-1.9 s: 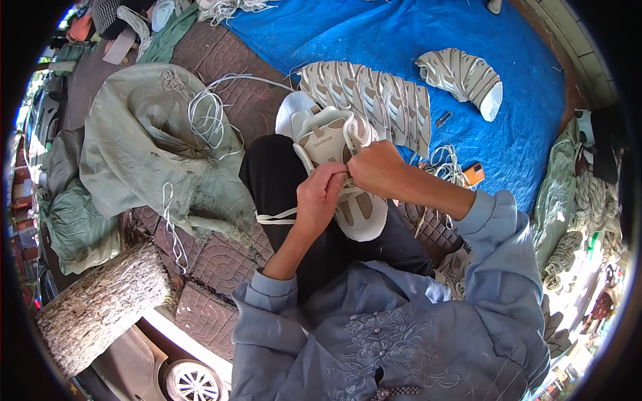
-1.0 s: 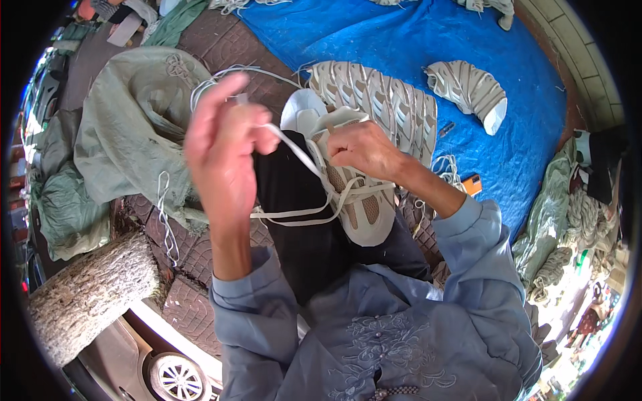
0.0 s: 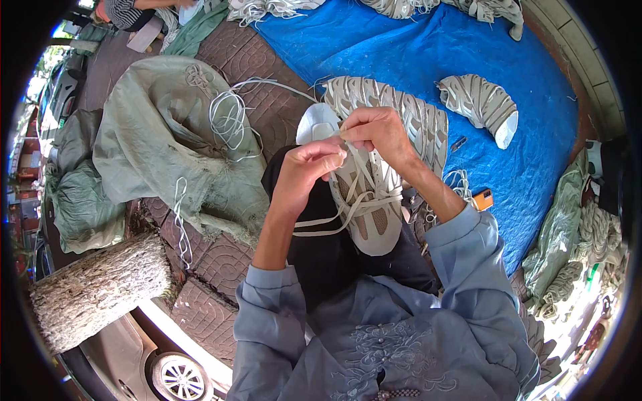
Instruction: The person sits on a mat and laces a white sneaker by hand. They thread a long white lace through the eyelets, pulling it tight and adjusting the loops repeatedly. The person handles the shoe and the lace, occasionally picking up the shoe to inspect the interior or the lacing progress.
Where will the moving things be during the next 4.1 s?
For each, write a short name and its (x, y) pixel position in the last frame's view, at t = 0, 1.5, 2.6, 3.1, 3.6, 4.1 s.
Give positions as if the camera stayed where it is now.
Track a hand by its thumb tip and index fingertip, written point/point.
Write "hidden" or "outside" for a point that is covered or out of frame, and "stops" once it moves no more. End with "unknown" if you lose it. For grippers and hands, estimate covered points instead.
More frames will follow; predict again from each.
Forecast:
left hand: (340, 155)/(345, 152) (119, 171)/(118, 165) (350, 216)/(347, 206) (358, 207)/(351, 210) (334, 205)/(336, 200) (336, 205)/(339, 205)
right hand: (348, 133)/(347, 136) (535, 68)/(536, 72) (545, 69)/(544, 76) (541, 76)/(540, 84) (558, 74)/(556, 76) (579, 120)/(581, 118)

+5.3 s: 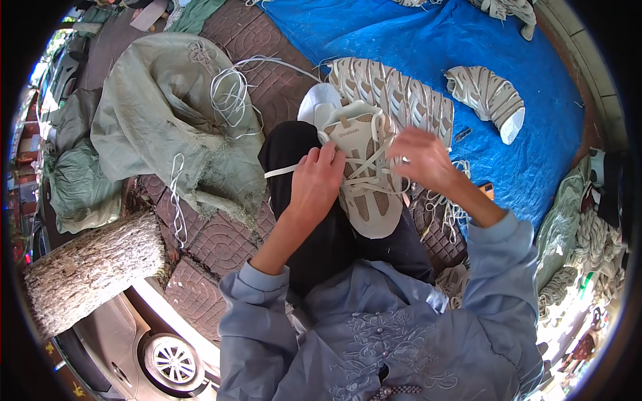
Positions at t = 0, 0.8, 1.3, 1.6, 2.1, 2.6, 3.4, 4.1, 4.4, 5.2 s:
white and beige sneaker upper: (363, 171) (363, 174) (365, 173) (362, 173) (365, 169) (350, 176) (370, 174) (367, 173) stops
long white shoelace: (363, 174) (361, 172) (366, 172) (363, 173) (368, 169) (352, 184) (350, 182) (360, 185) (366, 184) (372, 180)
left hand: (335, 168)/(338, 155) (274, 162)/(280, 156) (237, 140)/(239, 133) (210, 129)/(216, 123) (119, 198)/(118, 193) (114, 254)/(116, 251) (337, 181)/(336, 179) (348, 189)/(349, 174) (343, 184)/(340, 179) (362, 159)/(363, 151)
right hand: (397, 166)/(398, 162) (393, 168)/(382, 159) (411, 157)/(409, 154) (447, 137)/(441, 135) (524, 90)/(522, 99) unknown

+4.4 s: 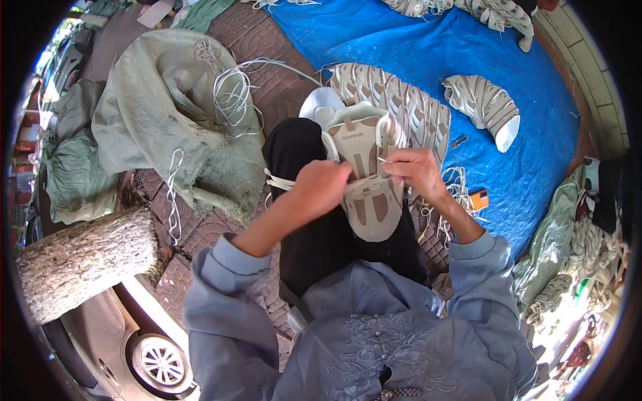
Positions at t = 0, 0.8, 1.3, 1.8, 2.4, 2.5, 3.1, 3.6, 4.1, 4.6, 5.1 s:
long white shoelace: (364, 181) (370, 178) (372, 182) (371, 181) (344, 168) (345, 167) (341, 175) (361, 171) (351, 174) (367, 170) (359, 173)
left hand: (342, 182)/(339, 176) (361, 156)/(362, 150) (373, 163)/(370, 165) (373, 160)/(370, 157) (271, 140)/(278, 138) (244, 133)/(247, 127) (149, 122)/(151, 121) (338, 192)/(339, 180) (326, 181)/(329, 175) (326, 177)/(328, 173) (329, 175)/(331, 173)
right hand: (386, 167)/(384, 171) (386, 168)/(390, 165) (382, 175)/(386, 173) (380, 169)/(385, 166) (357, 163)/(356, 163) (367, 144)/(364, 151) (358, 168)/(359, 165) (454, 74)/(452, 72) (376, 159)/(373, 155) (490, 90)/(486, 81) (388, 146)/(384, 143)

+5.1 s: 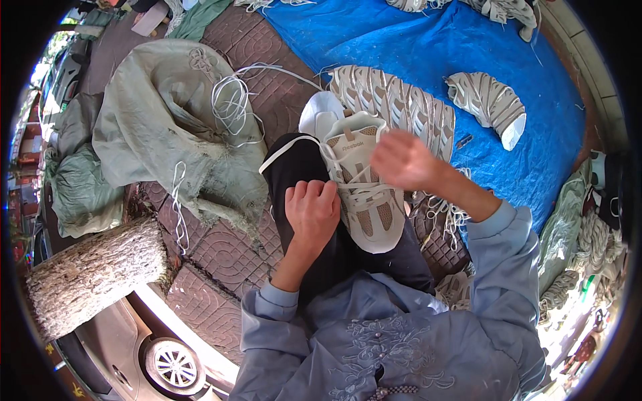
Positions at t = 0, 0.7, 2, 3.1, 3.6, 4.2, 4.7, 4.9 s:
left hand: (330, 190)/(333, 189) (341, 159)/(345, 151) (240, 162)/(242, 164) (147, 161)/(152, 151) (92, 212)/(95, 207) (209, 161)/(213, 150) (339, 182)/(340, 178) (339, 187)/(340, 183)
right hand: (391, 159)/(385, 157) (394, 183)/(395, 181) (393, 187)/(385, 177) (394, 149)/(388, 139) (544, 83)/(538, 72) (560, 87)/(552, 78) (365, 193)/(355, 181) (367, 194)/(356, 186)

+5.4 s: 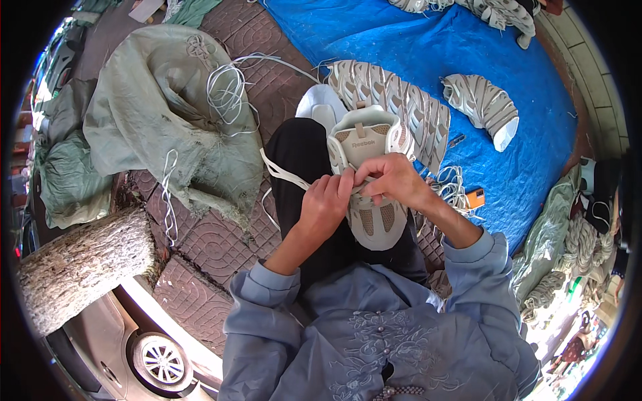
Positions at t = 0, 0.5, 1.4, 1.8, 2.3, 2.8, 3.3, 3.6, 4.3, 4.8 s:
long white shoelace: (358, 190) (360, 193) (363, 184) (363, 187) (361, 189) (369, 178) (365, 170) (369, 170) (364, 178) (361, 178)
left hand: (345, 189)/(348, 175) (341, 183)/(340, 183) (364, 147)/(363, 146) (373, 160)/(375, 163) (372, 165)/(369, 167) (288, 202)/(292, 207) (137, 147)/(138, 141) (185, 136)/(177, 129) (343, 181)/(343, 176) (338, 175)/(338, 172)
right hand: (365, 190)/(357, 186) (364, 180)/(362, 175) (387, 165)/(391, 164) (384, 174)/(388, 171) (387, 171)/(391, 165) (382, 180)/(383, 169) (490, 87)/(484, 88) (495, 109)/(496, 109) (382, 159)/(374, 158) (381, 165)/(379, 160)

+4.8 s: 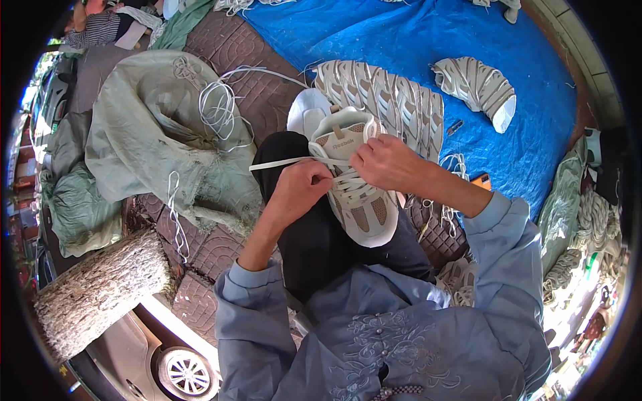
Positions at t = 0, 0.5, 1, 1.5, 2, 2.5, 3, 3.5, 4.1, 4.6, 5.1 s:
left hand: (327, 182)/(327, 179) (325, 173)/(327, 167) (327, 165)/(327, 163) (272, 168)/(275, 158) (350, 148)/(349, 153) (114, 161)/(121, 153) (120, 211)/(123, 206) (119, 157)/(121, 147) (321, 158)/(325, 151) (324, 171)/(328, 161) (314, 173)/(319, 160)
right hand: (370, 166)/(367, 162) (394, 146)/(390, 140) (388, 177)/(396, 171) (397, 155)/(392, 147) (370, 130)/(368, 126) (334, 150)/(327, 144) (595, 98)/(590, 86) (445, 112)/(439, 123) (376, 163)/(379, 163) (360, 167)/(361, 163) (362, 161)/(361, 160)

